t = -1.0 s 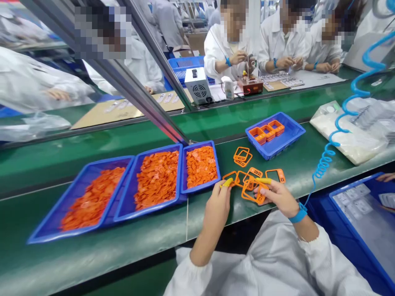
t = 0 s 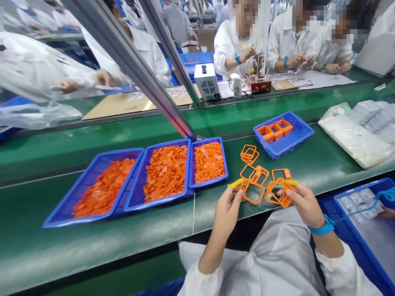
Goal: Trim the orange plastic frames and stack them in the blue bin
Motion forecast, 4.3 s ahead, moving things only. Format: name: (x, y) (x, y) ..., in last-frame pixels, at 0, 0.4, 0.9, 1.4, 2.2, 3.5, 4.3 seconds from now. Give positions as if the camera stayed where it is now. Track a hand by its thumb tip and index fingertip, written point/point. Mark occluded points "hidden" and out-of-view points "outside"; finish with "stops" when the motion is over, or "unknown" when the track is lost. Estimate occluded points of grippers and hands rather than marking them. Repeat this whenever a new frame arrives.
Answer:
bunch of orange plastic frames: (279, 193) (278, 194) (277, 191) (276, 190) (284, 183) (280, 181) (281, 179)
orange plastic frame: (252, 192) (257, 172) (254, 173) (259, 175) (263, 178) (257, 180) (258, 181)
left hand: (242, 189)/(243, 185) (252, 175)/(259, 177) (250, 182)/(258, 171) (261, 179)/(255, 169) (261, 184)/(259, 173) (251, 189)/(253, 174) (255, 189)/(257, 173)
right hand: (284, 190)/(279, 185) (283, 189)/(278, 189) (283, 186)/(278, 187) (283, 187)/(275, 182) (292, 182)/(285, 175) (288, 179)/(283, 172) (288, 177)/(284, 171)

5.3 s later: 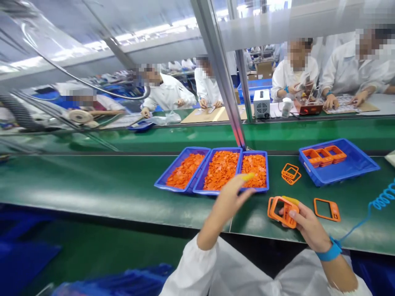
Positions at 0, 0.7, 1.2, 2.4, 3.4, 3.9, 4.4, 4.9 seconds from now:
bunch of orange plastic frames: (283, 211) (283, 202) (285, 198) (287, 199) (279, 208) (277, 209) (269, 208) (279, 209)
orange plastic frame: hidden hidden hidden hidden hidden (287, 205) (299, 201) (299, 201)
left hand: (252, 188)/(255, 175) (240, 175)/(239, 175) (288, 211)/(288, 209) (291, 211)/(291, 209) (285, 220)/(276, 193) (281, 218)/(276, 195) (269, 211)/(266, 192) (244, 192)/(246, 182)
right hand: (288, 209)/(282, 201) (291, 204)/(286, 192) (298, 204)/(288, 193) (294, 212)/(291, 192) (291, 210)/(287, 203) (284, 217)/(287, 208) (303, 205)/(306, 195) (285, 209)/(282, 205)

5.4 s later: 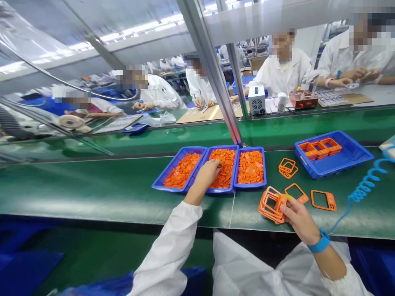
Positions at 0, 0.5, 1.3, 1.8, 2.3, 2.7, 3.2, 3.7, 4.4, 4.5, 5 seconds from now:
bunch of orange plastic frames: (273, 205) (271, 205) (274, 210) (275, 212) (274, 211) (272, 210) (272, 207) (278, 197) stops
left hand: (221, 169)/(223, 167) (239, 178)/(239, 176) (273, 205)/(274, 210) (276, 206)/(276, 201) (258, 189)/(261, 183) (211, 170)/(214, 168) (212, 175)/(214, 174) (249, 193)/(248, 187) (260, 196)/(258, 193) (261, 198)/(260, 194) (274, 208)/(275, 206)
right hand: (280, 205)/(275, 202) (278, 205)/(273, 201) (277, 211)/(271, 202) (277, 211)/(272, 209) (279, 209)/(272, 207) (278, 208)/(274, 211) (280, 207)/(274, 200) (285, 200)/(287, 201) (286, 197)/(287, 200) (286, 197)/(287, 199) (285, 198)/(280, 198)

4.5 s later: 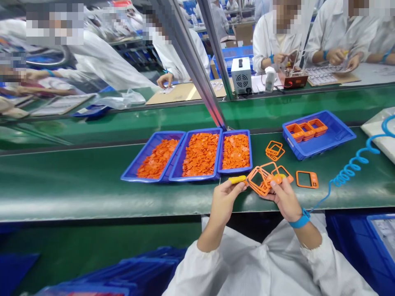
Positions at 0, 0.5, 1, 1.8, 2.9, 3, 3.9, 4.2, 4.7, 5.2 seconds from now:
bunch of orange plastic frames: (263, 180) (261, 181) (260, 183) (259, 191) (257, 185) (258, 185) (250, 185) (251, 184) (253, 184) (257, 193)
left hand: (245, 183)/(245, 178) (259, 191)/(260, 189) (256, 190)/(257, 189) (258, 189)/(258, 180) (256, 188)/(253, 187) (255, 187)/(252, 186) (254, 183)/(254, 179) (254, 184)/(256, 179) (258, 184)/(257, 180) (261, 197)/(260, 182)
right hand: (271, 180)/(272, 182) (270, 181)/(266, 181) (269, 186)/(264, 179) (265, 193)/(258, 188) (269, 183)/(265, 181) (270, 181)/(267, 181) (259, 181)/(258, 181) (259, 181)/(259, 180) (258, 184)/(259, 177) (265, 188)/(263, 180)

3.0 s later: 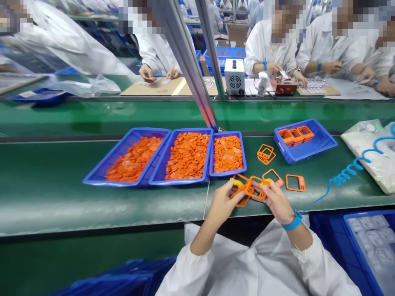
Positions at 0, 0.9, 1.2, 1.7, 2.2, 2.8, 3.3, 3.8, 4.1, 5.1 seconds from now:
bunch of orange plastic frames: (249, 189) (241, 189) (242, 189) (244, 188) (249, 198) (239, 197) (238, 204) (242, 205) (237, 202) (196, 175)
left hand: (246, 192)/(243, 190) (246, 188)/(246, 183) (246, 188)/(248, 183) (249, 188)/(248, 184) (253, 202)/(251, 186) (233, 189)/(236, 189) (233, 192)/(235, 195) (237, 195)/(240, 199) (227, 194)/(237, 193) (198, 164)/(205, 161)
right hand: (262, 185)/(258, 185) (251, 185)/(250, 185) (251, 186)/(251, 184) (249, 188)/(250, 181) (257, 192)/(254, 185) (292, 178)/(294, 172) (268, 192)/(267, 188) (244, 190)/(247, 188) (246, 185)/(249, 186) (247, 187)/(247, 190)

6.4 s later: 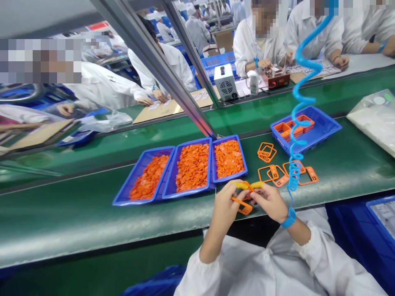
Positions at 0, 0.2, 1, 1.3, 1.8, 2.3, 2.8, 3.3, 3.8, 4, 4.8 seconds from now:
bunch of orange plastic frames: (243, 206) (244, 207) (237, 201) (234, 199) (248, 192) (247, 189) (249, 187) (248, 185) (247, 185) (246, 188) (248, 190)
orange plastic frame: (247, 188) (248, 190) (243, 193) (247, 200) stops

